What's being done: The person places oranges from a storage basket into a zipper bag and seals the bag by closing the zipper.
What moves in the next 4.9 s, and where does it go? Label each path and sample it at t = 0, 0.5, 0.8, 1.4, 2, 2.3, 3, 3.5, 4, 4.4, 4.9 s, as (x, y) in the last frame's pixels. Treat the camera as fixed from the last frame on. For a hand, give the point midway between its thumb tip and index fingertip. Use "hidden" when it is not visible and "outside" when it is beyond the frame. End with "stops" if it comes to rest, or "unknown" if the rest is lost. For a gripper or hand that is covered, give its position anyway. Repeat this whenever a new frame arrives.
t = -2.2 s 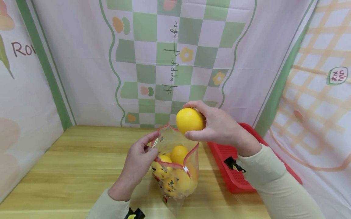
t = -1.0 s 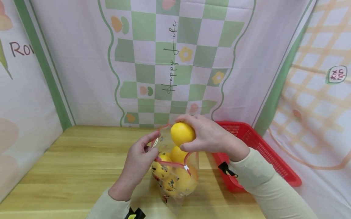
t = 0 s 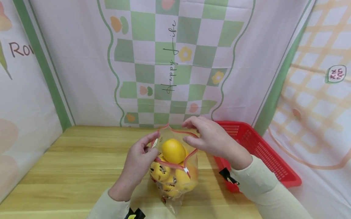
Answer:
left hand: (165, 141) (164, 141) (165, 141) (165, 141) (168, 138) (167, 133) (169, 119) (173, 127) (168, 132) (165, 132) (158, 134)
right hand: (191, 133) (193, 148) (193, 166) (193, 171) (191, 174) (190, 175) (190, 177) (190, 179) (195, 175) (200, 168) (203, 160)

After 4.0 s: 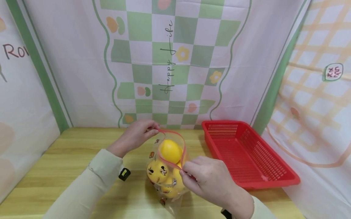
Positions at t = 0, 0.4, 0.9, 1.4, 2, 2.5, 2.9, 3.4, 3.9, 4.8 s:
orange: (169, 152) (168, 152) (164, 153) (161, 155) stops
left hand: (166, 132) (163, 133) (156, 134) (149, 139) (142, 143) (140, 143) (140, 144) (140, 143) (143, 142) (162, 140)
right hand: (193, 176) (198, 169) (201, 161) (203, 154) (204, 150) (205, 148) (207, 149) (207, 148) (206, 149) (204, 151)

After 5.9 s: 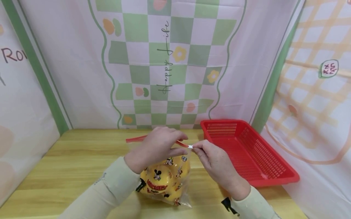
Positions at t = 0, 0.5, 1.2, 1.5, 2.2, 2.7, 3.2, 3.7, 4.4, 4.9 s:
left hand: (195, 147) (199, 150) (199, 149) (198, 149) (193, 147) (189, 146) (186, 146) (182, 145) (177, 145) (175, 145)

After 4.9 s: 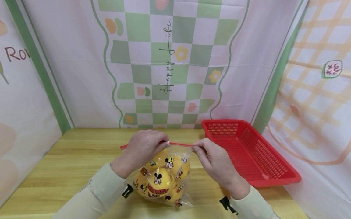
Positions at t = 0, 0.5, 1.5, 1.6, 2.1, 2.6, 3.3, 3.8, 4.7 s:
left hand: (177, 145) (174, 145) (170, 145) (169, 145) (169, 146) (168, 145) (165, 145) (163, 145) (158, 146)

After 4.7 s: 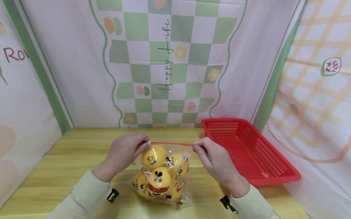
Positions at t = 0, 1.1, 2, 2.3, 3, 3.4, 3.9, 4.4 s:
left hand: (157, 145) (150, 145) (144, 147) (142, 147) (139, 148) (137, 148) (134, 149) (133, 149)

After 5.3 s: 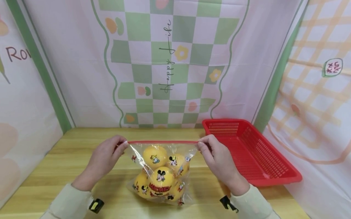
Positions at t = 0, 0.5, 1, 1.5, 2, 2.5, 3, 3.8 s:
orange: (155, 156) (156, 153) (155, 151) (157, 149) (161, 146) (166, 144) (165, 144) (157, 147)
clear Mickey zipper bag of oranges: (161, 172) (161, 169) (162, 167) (163, 166) (163, 164) (165, 162) (165, 162) (159, 168)
left hand: (135, 145) (137, 141) (138, 139) (141, 136) (148, 141) (156, 147) (159, 151) (154, 159)
right hand: (206, 145) (203, 141) (202, 137) (201, 135) (197, 143) (195, 147) (186, 155) (178, 155)

